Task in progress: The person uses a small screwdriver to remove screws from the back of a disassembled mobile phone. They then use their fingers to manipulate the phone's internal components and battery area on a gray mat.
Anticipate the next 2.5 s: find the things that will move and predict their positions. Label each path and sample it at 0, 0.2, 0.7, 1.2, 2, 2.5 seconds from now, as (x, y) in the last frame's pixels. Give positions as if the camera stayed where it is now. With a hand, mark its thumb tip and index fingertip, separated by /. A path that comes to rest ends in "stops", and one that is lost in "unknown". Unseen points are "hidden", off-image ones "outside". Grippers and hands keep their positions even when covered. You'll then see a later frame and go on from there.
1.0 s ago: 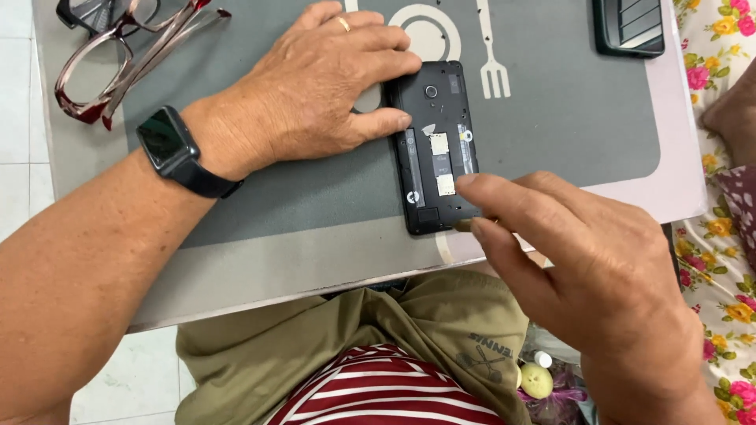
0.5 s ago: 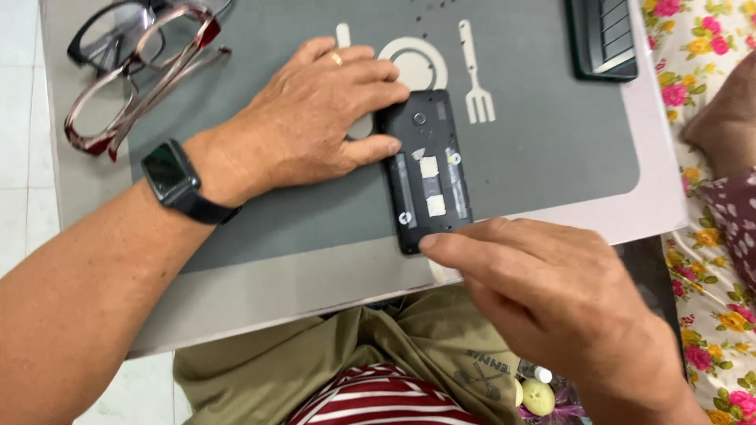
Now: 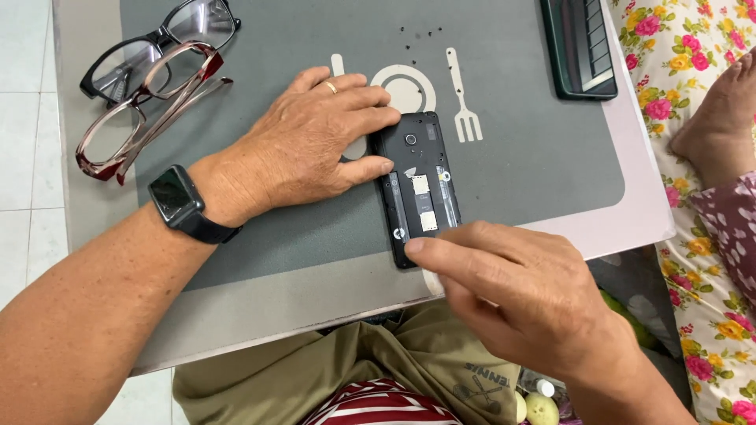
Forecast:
right hand: (461, 256)/(418, 246) (462, 262)/(430, 242) (456, 245)/(438, 225) (471, 269)/(423, 252) (465, 266)/(429, 247) (445, 255)/(437, 234)

